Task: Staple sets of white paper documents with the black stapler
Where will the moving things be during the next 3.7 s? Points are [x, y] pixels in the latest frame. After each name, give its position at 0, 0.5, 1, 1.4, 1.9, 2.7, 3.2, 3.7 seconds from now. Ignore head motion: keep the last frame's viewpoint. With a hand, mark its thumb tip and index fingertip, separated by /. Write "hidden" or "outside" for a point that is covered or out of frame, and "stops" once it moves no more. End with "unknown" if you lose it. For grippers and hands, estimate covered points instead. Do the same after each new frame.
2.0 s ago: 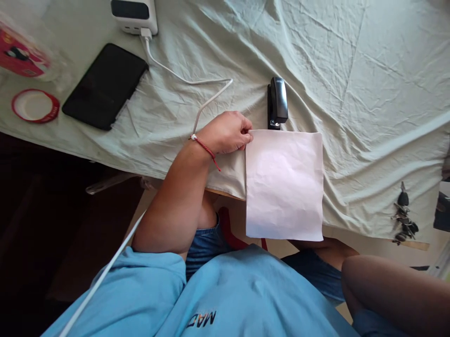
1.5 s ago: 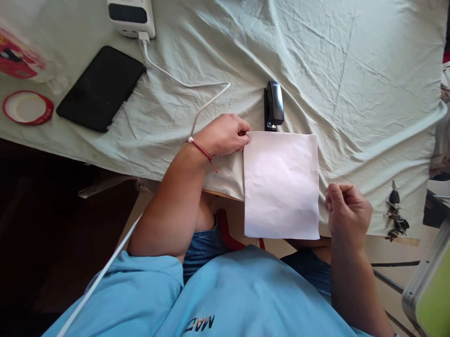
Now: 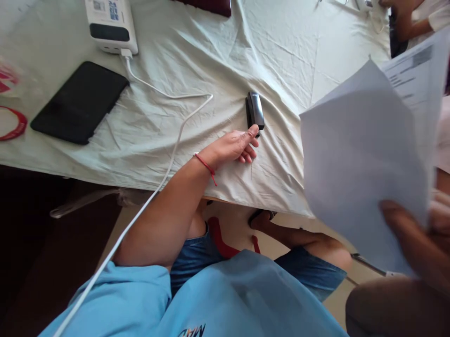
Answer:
stack of white paper sheets: hidden [323, 189] [364, 171] [288, 178] [283, 196] [279, 190] [276, 187] [268, 190]
left hand: [265, 122]/[258, 148] [274, 132]/[259, 163] [300, 171]/[277, 194] [274, 147]/[270, 155] [265, 158]/[267, 161] [260, 148]/[261, 151] [269, 137]/[266, 146] [239, 122]/[240, 128]

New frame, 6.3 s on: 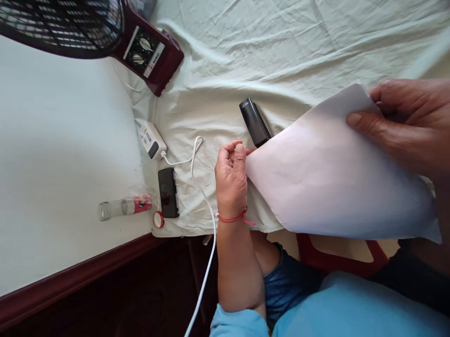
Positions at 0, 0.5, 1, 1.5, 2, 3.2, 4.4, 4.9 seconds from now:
stack of white paper sheets: [337, 168] [338, 172] [328, 179] [329, 158] [328, 166] [338, 156] [325, 161] [332, 162]
left hand: [241, 138]/[242, 144] [273, 164]/[257, 162] [266, 163]/[254, 163] [265, 156]/[261, 168] [269, 144]/[255, 160] [256, 143]/[263, 142] [267, 142]/[265, 146] [267, 144]/[261, 159]

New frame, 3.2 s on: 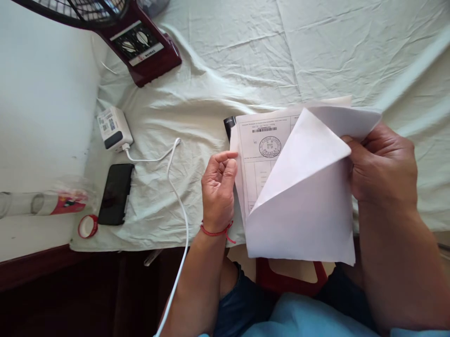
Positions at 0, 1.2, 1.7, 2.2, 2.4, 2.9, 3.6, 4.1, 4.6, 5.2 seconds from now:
stack of white paper sheets: [297, 183] [288, 185] [293, 187] [295, 187] [296, 187] [297, 191] [304, 191] [305, 196] [302, 195] [302, 192]
left hand: [236, 160]/[241, 160] [245, 161]/[243, 164] [245, 162]/[236, 175] [235, 158]/[220, 155] [238, 157]/[225, 162] [238, 158]/[235, 171] [243, 158]/[236, 170] [244, 161]/[242, 173] [242, 161]/[241, 174] [245, 165]/[241, 177]
right hand: [337, 141]/[340, 121] [327, 144]/[328, 129] [337, 140]/[339, 133] [339, 138]/[341, 131] [338, 136]/[342, 132] [336, 137]/[337, 132] [341, 139]/[339, 134] [340, 142]/[333, 138] [336, 142]/[331, 143] [341, 140]/[343, 148]

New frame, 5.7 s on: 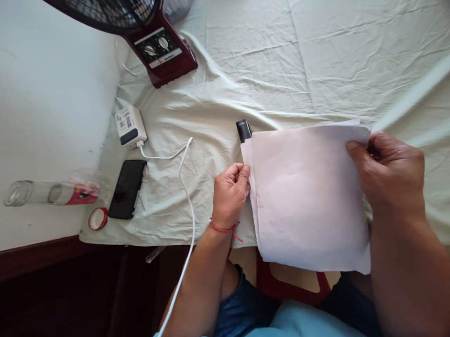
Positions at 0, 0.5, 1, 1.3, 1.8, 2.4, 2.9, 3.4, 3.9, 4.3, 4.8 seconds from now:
stack of white paper sheets: [310, 197] [310, 200] [308, 200] [310, 200] [309, 203] [305, 200] [307, 198] [304, 195] [306, 193] [302, 197] [298, 200]
left hand: [256, 163]/[251, 179] [253, 164]/[251, 182] [251, 164]/[251, 179] [244, 162]/[244, 175] [246, 164]/[245, 178] [247, 164]/[236, 165] [250, 165]/[244, 166] [249, 166]/[240, 164] [249, 168]/[241, 165] [248, 165]/[244, 166] [250, 166]/[236, 173]
right hand: [348, 146]/[349, 154] [346, 148]/[346, 157] [343, 148]/[341, 148] [355, 147]/[356, 144] [351, 147]/[352, 144] [346, 144]/[344, 145] [347, 141]/[346, 142] [348, 137]/[350, 137] [349, 137]/[354, 136] [341, 140]/[345, 139] [334, 148]/[338, 150]

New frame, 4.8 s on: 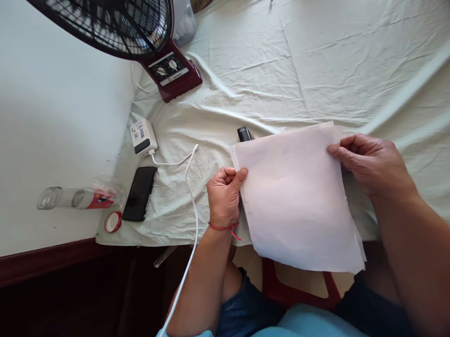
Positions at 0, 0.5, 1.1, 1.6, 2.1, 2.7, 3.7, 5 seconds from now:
stack of white paper sheets: [295, 198] [301, 204] [301, 205] [311, 199] [304, 207] [302, 210] [295, 206] [313, 208]
left hand: [250, 167]/[237, 175] [249, 167]/[243, 166] [248, 167]/[250, 172] [246, 168]/[247, 174] [246, 169]/[250, 175] [248, 169]/[253, 176] [246, 167]/[247, 173] [255, 173]/[253, 182]
right hand: [327, 148]/[332, 150] [327, 154]/[333, 157] [326, 154]/[331, 156] [358, 142]/[362, 140] [333, 151]/[338, 153] [327, 151]/[334, 155] [322, 161]/[321, 160] [329, 165]/[330, 173]

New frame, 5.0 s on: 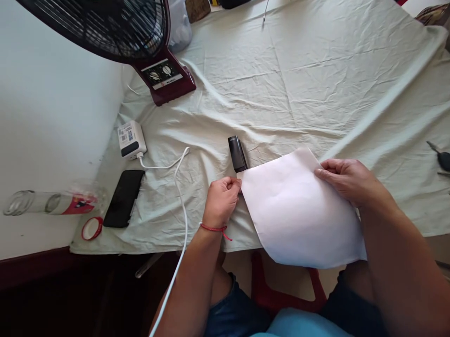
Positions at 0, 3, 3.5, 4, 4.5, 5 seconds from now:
stack of white paper sheets: [298, 212] [272, 175] [283, 160] [276, 157] [282, 153] [274, 157]
right hand: [312, 172]/[314, 179] [298, 163]/[296, 160] [309, 153]/[306, 147] [300, 158]/[298, 161] [297, 170]/[296, 168] [307, 161]/[302, 155]

